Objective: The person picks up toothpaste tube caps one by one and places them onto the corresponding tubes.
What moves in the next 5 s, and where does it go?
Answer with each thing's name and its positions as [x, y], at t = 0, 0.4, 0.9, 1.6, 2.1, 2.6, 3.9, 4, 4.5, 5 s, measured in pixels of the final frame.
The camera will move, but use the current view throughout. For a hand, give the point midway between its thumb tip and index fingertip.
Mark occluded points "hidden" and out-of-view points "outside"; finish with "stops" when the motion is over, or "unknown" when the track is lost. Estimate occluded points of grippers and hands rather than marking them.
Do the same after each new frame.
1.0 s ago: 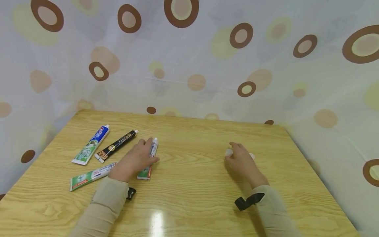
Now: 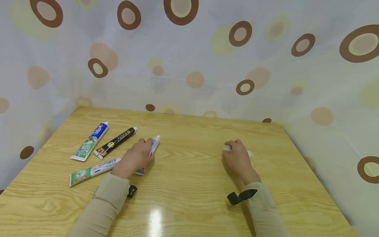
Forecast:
small green and white toothpaste tube: [150, 153] [154, 147] [161, 143] [175, 139] [183, 144] stops
white toothpaste cap: [227, 148] [223, 145] [218, 142] [208, 138] [206, 140] stops
left hand: [158, 146] [161, 141] [169, 140] [184, 139] [190, 146] [190, 148] [188, 144] stops
right hand: [228, 146] [223, 143] [219, 141] [210, 136] stops

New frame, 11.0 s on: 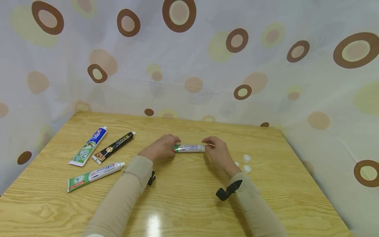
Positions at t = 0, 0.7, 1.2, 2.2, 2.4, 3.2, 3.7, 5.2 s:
large green and white toothpaste tube: [95, 176] [95, 176] [95, 176] [100, 175] [98, 175] [112, 167] [130, 158] [168, 150]
white toothpaste cap: [247, 169] [247, 169] [247, 169] [247, 169] [247, 168] [247, 168] [244, 160] [207, 146]
left hand: [183, 147] [172, 145] [155, 151] [116, 171] [113, 172] [127, 164] [142, 154] [178, 148]
right hand: [208, 143] [224, 145] [239, 150] [246, 162] [246, 164] [247, 164] [243, 157] [210, 144]

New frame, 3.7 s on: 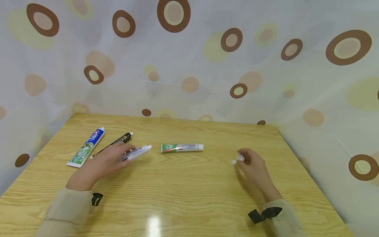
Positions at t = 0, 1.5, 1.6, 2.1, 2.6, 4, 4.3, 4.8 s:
large green and white toothpaste tube: [126, 157] [163, 148] [165, 149] [171, 148] [174, 149] stops
white toothpaste cap: [240, 158] [204, 144] [202, 145] [198, 147] [199, 149] stops
left hand: [140, 154] [176, 147] [176, 148] [182, 149] stops
right hand: [240, 154] [207, 142] [205, 143] [201, 145] [204, 145] stops

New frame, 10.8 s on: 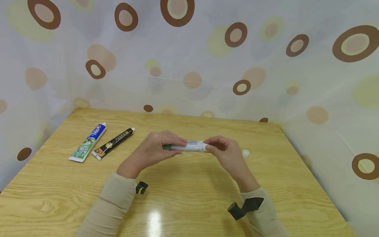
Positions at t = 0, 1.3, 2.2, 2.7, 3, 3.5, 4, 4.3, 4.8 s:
large green and white toothpaste tube: [181, 147] [182, 154] [180, 159] stops
white toothpaste cap: [205, 147] [204, 155] [202, 158] stops
black toothpaste tube: [113, 144] [113, 144] [113, 144] [113, 144] [123, 138] [118, 140] stops
left hand: [188, 149] [179, 155] [177, 158] [152, 140] [137, 135] [127, 138] stops
right hand: [209, 144] [208, 152] [209, 150] [227, 142] [234, 143] [239, 145] [249, 149] [248, 151] [244, 144]

